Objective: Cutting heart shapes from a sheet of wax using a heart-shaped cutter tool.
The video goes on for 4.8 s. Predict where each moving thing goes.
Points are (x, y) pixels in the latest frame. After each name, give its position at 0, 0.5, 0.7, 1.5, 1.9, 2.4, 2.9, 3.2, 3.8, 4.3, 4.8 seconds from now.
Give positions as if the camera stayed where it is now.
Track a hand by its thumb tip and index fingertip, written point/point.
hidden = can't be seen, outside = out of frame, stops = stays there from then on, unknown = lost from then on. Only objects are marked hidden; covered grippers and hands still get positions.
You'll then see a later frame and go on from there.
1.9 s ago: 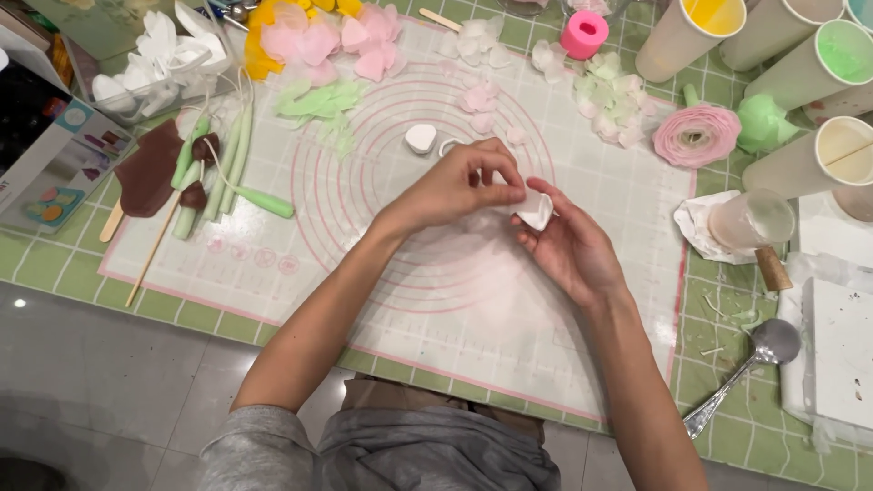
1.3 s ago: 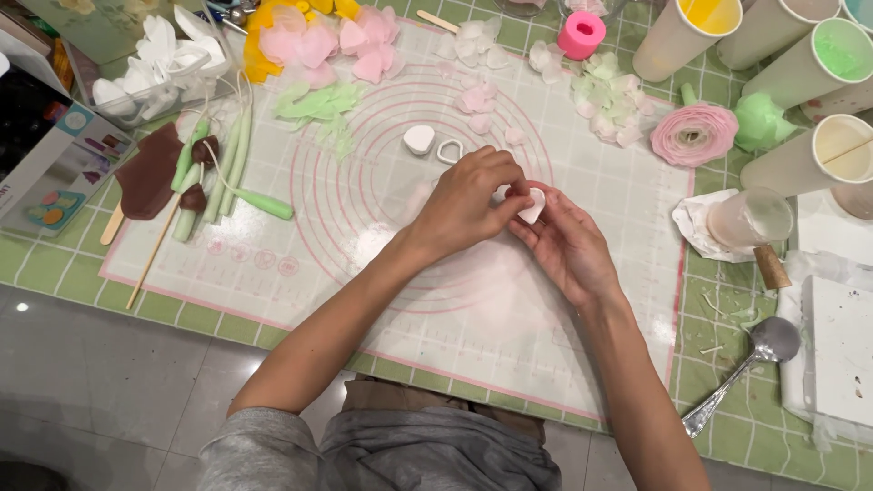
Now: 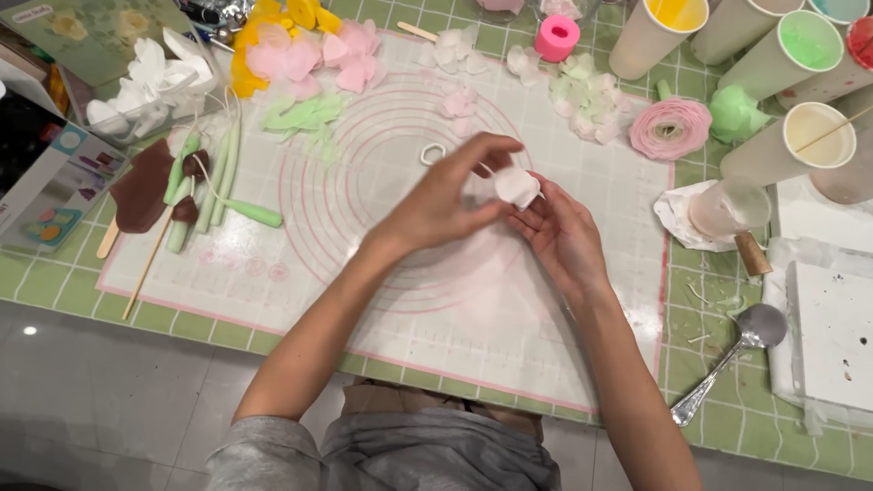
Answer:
white petal mold, domed half: (511, 183) (519, 190) (524, 193) (516, 191) (520, 198) (522, 199) (519, 199) (521, 202) (514, 182) (443, 131) (393, 150)
white petal mold, cupped half: (528, 194) (525, 197) (528, 200) (520, 200) (521, 206) (523, 207) (520, 208) (521, 210) (526, 193) (531, 186) (535, 195)
left hand: (500, 202)/(514, 147) (517, 215)/(530, 157) (520, 214)/(530, 161) (516, 205)/(511, 186) (518, 204)/(517, 188) (518, 208)/(522, 189) (515, 205)/(519, 189) (512, 214)/(521, 192) (513, 211)/(523, 170) (457, 157)/(448, 125) (508, 202)/(512, 182)
right hand: (553, 187)/(524, 177) (550, 186)/(517, 175) (532, 197)/(521, 176) (517, 206)/(519, 183) (528, 207)/(521, 197) (532, 209)/(527, 202) (528, 209)/(523, 203) (530, 210)/(525, 203) (538, 193)/(521, 188) (553, 189)/(529, 167) (551, 191)/(523, 185)

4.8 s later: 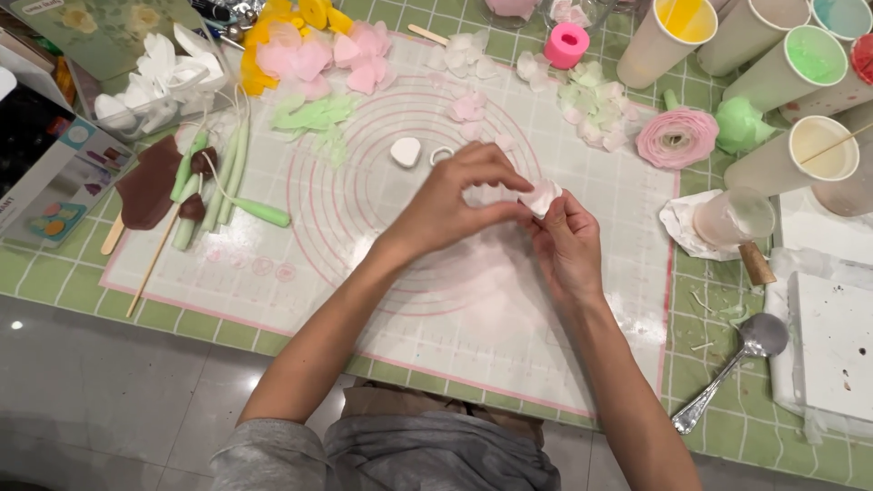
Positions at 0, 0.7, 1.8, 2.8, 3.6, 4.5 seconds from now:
white heart-shaped cutter: (441, 157) hidden (487, 184) stops
white petal mold, cupped half: (544, 200) (605, 183) (551, 213) hidden (544, 181) (553, 213)
left hand: (520, 207)/(525, 187) (482, 153)/(481, 153) (483, 201)/(488, 175) (482, 184)/(481, 173) (480, 179)/(484, 162) (488, 196)/(495, 146)
right hand: (561, 197)/(532, 190) (633, 185)/(609, 172) (526, 206)/(528, 192) (493, 197)/(498, 179) (508, 184)/(515, 165) (527, 198)/(528, 183)

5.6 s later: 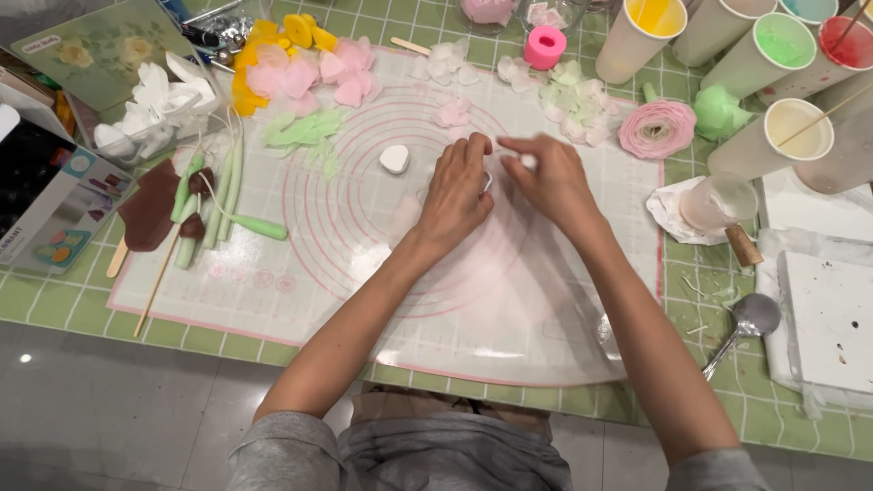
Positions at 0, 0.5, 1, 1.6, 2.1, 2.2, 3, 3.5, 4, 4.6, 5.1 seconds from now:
white heart-shaped cutter: (486, 180) (484, 185) (485, 182) (488, 187) (483, 190) (483, 187) (508, 175) (506, 182) (512, 186) (443, 150) hidden
white petal mold, cupped half: (528, 161) (524, 119) (533, 194) (529, 199) (536, 201) (536, 204) (555, 202) (554, 211) (559, 205) (578, 198) (573, 201)
pale pink wax heart petal: hidden hidden hidden hidden hidden hidden (507, 179) (510, 185) (519, 187) (536, 172) (534, 178)
left hand: (480, 193)/(487, 150) (481, 196)/(485, 158) (481, 194)/(486, 166) (486, 198)/(486, 170) (479, 201)/(495, 168) (478, 200)/(492, 172) (511, 179)/(514, 175) (513, 186)/(517, 183) (514, 180)/(504, 174) (437, 147)/(444, 141) (480, 146)/(481, 144)
right hand: (507, 166)/(502, 145) (494, 130)/(496, 130) (509, 197)/(504, 174) (499, 214)/(505, 180) (503, 212)/(513, 176) (503, 216)/(511, 179) (519, 192)/(521, 166) (516, 201)/(518, 179) (525, 195)/(521, 186) (552, 181)/(542, 181) (548, 185)/(538, 189)

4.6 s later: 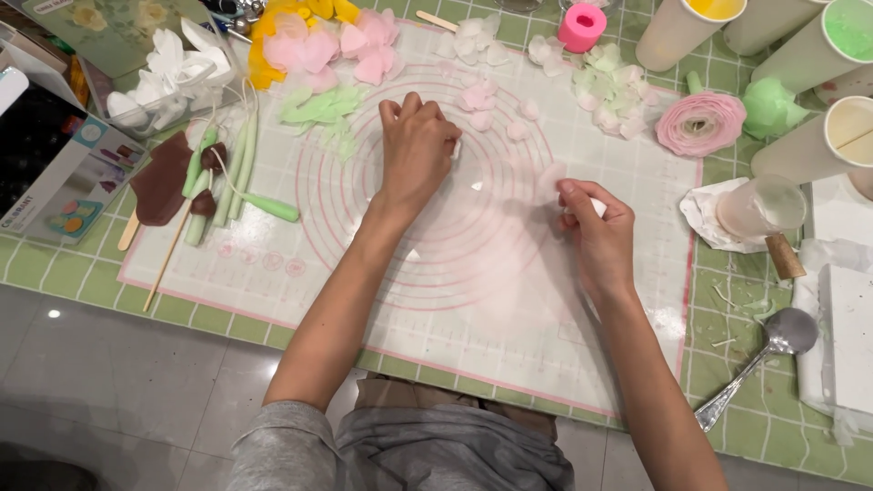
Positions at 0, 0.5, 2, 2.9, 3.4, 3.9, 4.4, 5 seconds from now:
white petal mold, domed half: (410, 144) (410, 144) (410, 144) (540, 185) (556, 186) (551, 195) stops
white petal mold, cupped half: (597, 207) (592, 210) (542, 190) (548, 192) (558, 195) (551, 205) stops
left hand: (449, 141)/(457, 135) (494, 145)/(496, 142) (499, 151)/(496, 134) (532, 211)/(551, 170) (545, 200)/(551, 168) (546, 201)/(545, 193) stops
right hand: (570, 186)/(559, 185) (566, 191)/(554, 194) (567, 188)/(540, 174) (568, 188)/(541, 169) (561, 195)/(554, 171) (559, 202)/(552, 174) (550, 206)/(543, 175) (553, 205)/(542, 178)

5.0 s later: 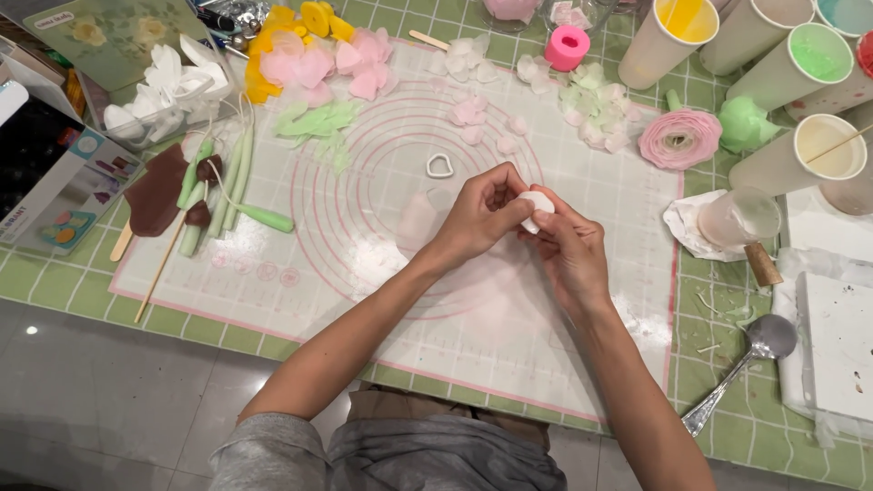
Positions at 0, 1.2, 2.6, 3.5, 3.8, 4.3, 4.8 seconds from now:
white heart-shaped cutter: (439, 166) (439, 166) (439, 166) (439, 166) (441, 165) (485, 177) (517, 182)
white petal mold, domed half: (536, 207) (538, 203) (391, 149) stops
white petal mold, cupped half: (536, 215) (546, 207) (551, 194) (588, 183) (594, 187) (591, 197) (553, 200)
pale pink wax heart petal: hidden hidden (544, 191) (443, 127) stops
left hand: (532, 204)/(527, 203) (537, 221)/(537, 198) (532, 201)/(529, 187) (443, 150)/(443, 135) (434, 175)/(441, 150) (488, 186)/(486, 162) (518, 196)/(514, 171)
right hand: (541, 214)/(531, 188) (555, 204)/(540, 182) (560, 195)/(543, 186) (609, 183)/(595, 165) (622, 178)/(594, 167) (576, 183)/(567, 183) (535, 197)/(533, 180)

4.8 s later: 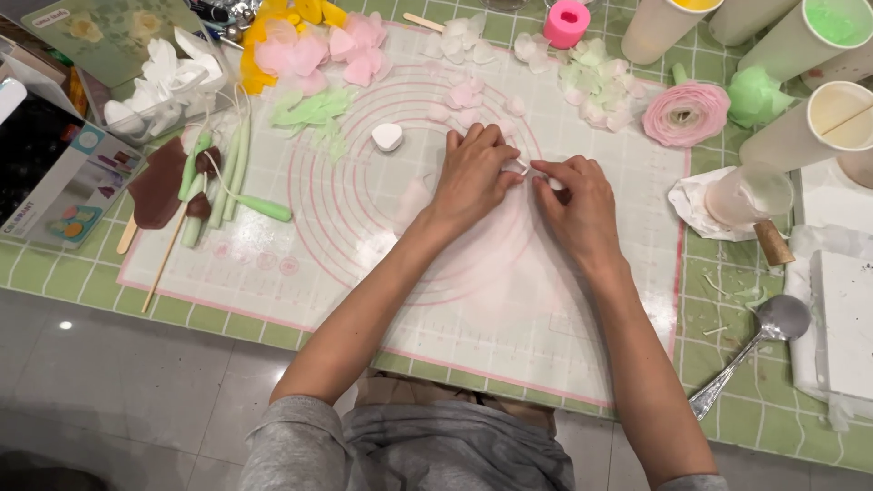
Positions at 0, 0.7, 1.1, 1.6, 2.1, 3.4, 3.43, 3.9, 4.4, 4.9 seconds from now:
white petal mold, cupped half: (557, 184) (549, 187) hidden hidden hidden hidden hidden hidden hidden (574, 191)
left hand: (521, 182)/(516, 157) (514, 180)/(514, 158) (513, 176)/(511, 164) (507, 177)/(501, 168) (525, 165)/(514, 155) (526, 172)/(523, 149) (526, 172)/(523, 150) (518, 182)/(524, 147) (522, 185)/(523, 158) (526, 162)/(530, 149)
right hand: (538, 182)/(535, 164) (534, 187)/(528, 170) (540, 188)/(533, 176) (535, 195)/(530, 190) (553, 191)/(538, 167) (560, 187)/(549, 165) (559, 187)/(549, 165) (559, 192)/(547, 169) (554, 194)/(544, 172) (533, 188)/(536, 146)

